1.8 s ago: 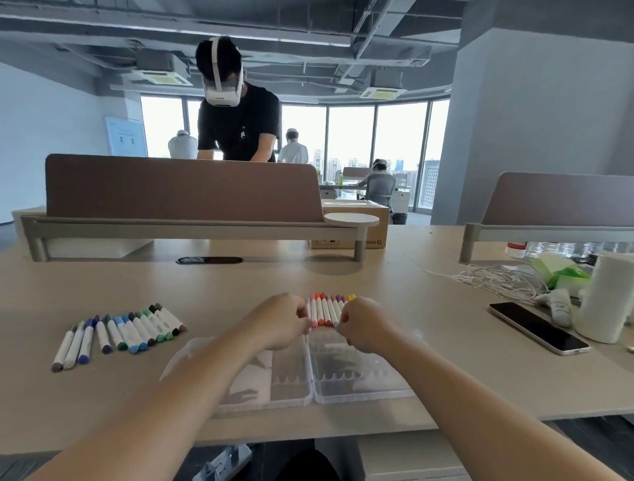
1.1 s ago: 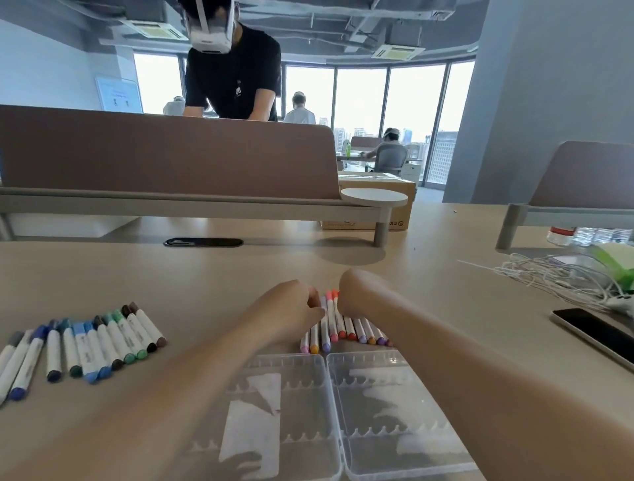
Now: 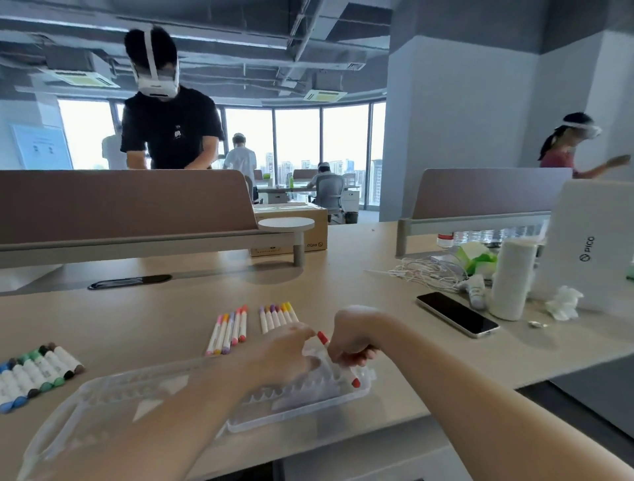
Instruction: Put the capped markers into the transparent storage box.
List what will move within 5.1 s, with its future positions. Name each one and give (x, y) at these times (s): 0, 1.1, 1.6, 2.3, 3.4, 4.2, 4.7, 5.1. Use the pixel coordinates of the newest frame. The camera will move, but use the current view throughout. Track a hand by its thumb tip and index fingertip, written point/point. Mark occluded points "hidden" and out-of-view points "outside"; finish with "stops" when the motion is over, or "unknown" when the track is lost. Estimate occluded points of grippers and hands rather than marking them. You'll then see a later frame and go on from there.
red-capped white marker: (339, 360) (351, 379) (348, 374) stops
red-orange-capped white marker: (243, 324) (243, 324) (242, 326) (242, 329) (340, 375) stops
left hand: (324, 355)/(322, 326) (352, 368)/(339, 349) (254, 324)/(251, 333) (215, 313)/(222, 316) (321, 358)/(325, 339) (345, 378)/(334, 361) (271, 309)/(276, 311) (261, 303)/(265, 306)
right hand: (342, 355)/(351, 361) (353, 360)/(360, 364) (267, 328)/(272, 330) (243, 321)/(246, 328) (332, 350)/(345, 356) (339, 364)/(348, 364) (299, 320)/(306, 320) (285, 305)/(291, 305)

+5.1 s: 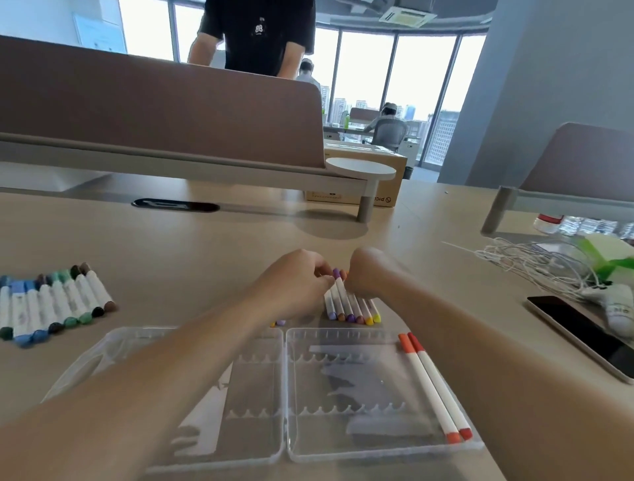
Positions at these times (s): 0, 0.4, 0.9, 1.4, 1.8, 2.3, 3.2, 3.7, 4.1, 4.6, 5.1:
dusty-salmon-capped white marker: (355, 303) (349, 307) (392, 340) (440, 403) (434, 411) (427, 404) hidden hidden (418, 393) stops
coral-pink-capped white marker: (292, 289) (292, 289) (292, 289) (292, 289) (292, 289) (292, 289) (292, 289) (298, 293) (363, 328) (408, 393) (409, 399)
left hand: (333, 272)/(335, 276) (324, 273)/(323, 283) (384, 329)/(372, 322) (418, 375)/(426, 365) (460, 413)/(434, 386) (435, 404)/(427, 385) (262, 273)/(274, 286) (266, 274)/(265, 297) (340, 322)/(324, 330) (405, 383)/(404, 365) (422, 408)/(410, 381)
right hand: (354, 276)/(360, 277) (346, 281)/(353, 283) (397, 323)/(405, 334) (421, 376)/(455, 395) (414, 379)/(443, 396) (420, 381)/(435, 397) (310, 293)/(310, 301) (299, 288)/(305, 302) (377, 329)/(384, 341) (413, 367)/(447, 396) (402, 388)/(430, 398)

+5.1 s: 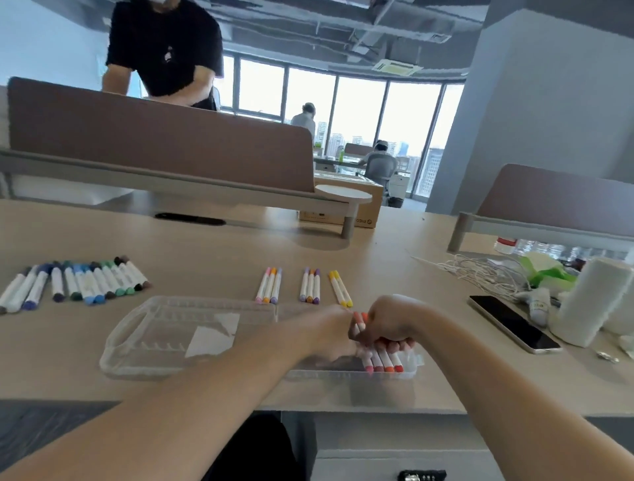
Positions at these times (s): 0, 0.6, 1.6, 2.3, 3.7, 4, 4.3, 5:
pink-capped white marker: (263, 285) (263, 285) (300, 290) (353, 348) stops
purple-capped white marker: (317, 287) (317, 287) (317, 287) (317, 287) (317, 289) (318, 296) (324, 288) (342, 346)
left hand: (369, 349)/(364, 336) (262, 265)/(266, 271) (281, 272)/(285, 280) (355, 334)/(359, 325) (285, 257)/(295, 262) (283, 267)/(292, 270) (296, 277)/(302, 281) (338, 337)/(344, 346)
right hand: (358, 340)/(376, 346) (285, 286)/(293, 293) (300, 284)/(306, 295) (356, 329)/(370, 340) (327, 284)/(327, 287) (314, 287)/(317, 286) (330, 288)/(334, 292) (347, 337)/(362, 342)

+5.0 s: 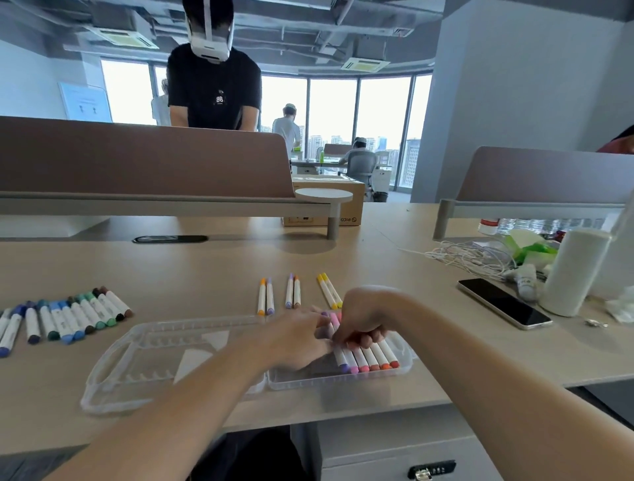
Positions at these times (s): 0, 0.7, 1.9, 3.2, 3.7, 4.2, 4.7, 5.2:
periwinkle-capped white marker: (270, 297) (270, 297) (280, 291) (330, 354) stops
lavender-capped white marker: (289, 292) (289, 292) (289, 292) (289, 292) (289, 292) (290, 290) (318, 342) (318, 350)
left hand: (331, 341)/(337, 349) (310, 315)/(320, 313) (253, 280)/(262, 282) (333, 343)/(326, 334) (272, 272)/(276, 272) (267, 279)/(271, 283) (298, 319)/(311, 323) (325, 353)/(322, 337)
right hand: (341, 339)/(356, 342) (335, 325)/(348, 329) (286, 289)/(289, 302) (329, 335)/(346, 335) (293, 277)/(296, 279) (292, 281)/(296, 288) (319, 333)/(331, 338) (317, 342)/(336, 341)

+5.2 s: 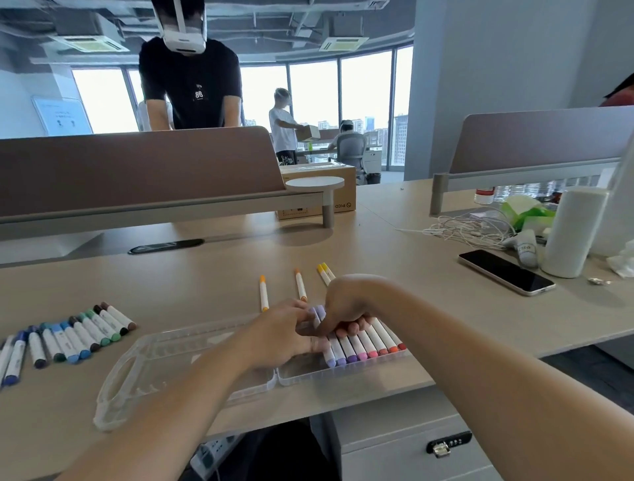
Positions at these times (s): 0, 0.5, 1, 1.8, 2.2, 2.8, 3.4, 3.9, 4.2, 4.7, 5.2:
ochre-brown-capped white marker: (300, 286) (300, 286) (300, 286) (294, 292) (316, 344) (319, 350) stops
orange-capped white marker: (263, 294) (263, 294) (263, 294) (263, 294) (263, 294) (263, 294) (263, 294) (261, 291) (280, 305) (304, 343) (307, 347)
left hand: (331, 343)/(327, 328) (333, 344)/(323, 338) (290, 293)/(290, 292) (278, 290)/(280, 283) (287, 326)/(303, 310) (318, 349)/(313, 332) (261, 295)/(266, 294) (244, 291)/(249, 287) (256, 298)/(263, 283) (293, 327)/(298, 321) (309, 341)/(297, 326)
right hand: (323, 333)/(342, 330) (324, 332)/(341, 329) (302, 296)/(318, 306) (295, 288)/(300, 296) (307, 324)/(329, 331) (314, 333)/(333, 332) (279, 305)/(301, 312) (266, 290)/(272, 294) (283, 300)/(294, 304) (304, 326)/(322, 329) (302, 334)/(321, 329)

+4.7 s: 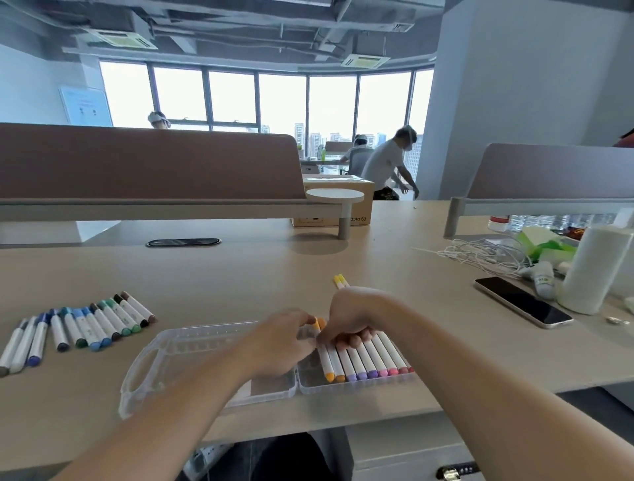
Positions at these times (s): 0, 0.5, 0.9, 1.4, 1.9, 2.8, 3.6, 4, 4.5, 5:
golden-yellow-capped white marker: (338, 283) (338, 283) (338, 283) (343, 293) (321, 323) (317, 353) (313, 366) stops
lemon-yellow-capped white marker: (344, 281) (344, 281) (344, 281) (344, 281) (344, 281) (344, 281) (344, 281) (330, 291) (303, 361) (303, 363)
left hand: (315, 337)/(319, 330) (329, 352)/(316, 335) (325, 296)/(325, 294) (322, 284)/(323, 286) (302, 314)/(305, 300) (326, 370)/(317, 349) (341, 297)/(338, 297) (315, 297)/(312, 290) (292, 328)/(305, 322) (313, 362)/(303, 337)
right hand: (324, 336)/(344, 341) (322, 344)/(343, 341) (351, 301)/(359, 303) (344, 289)/(345, 287) (325, 320)/(335, 327) (314, 348)/(335, 351) (355, 292)/(364, 286) (329, 291)/(338, 294) (307, 337)/(321, 353) (309, 348)/(322, 351)

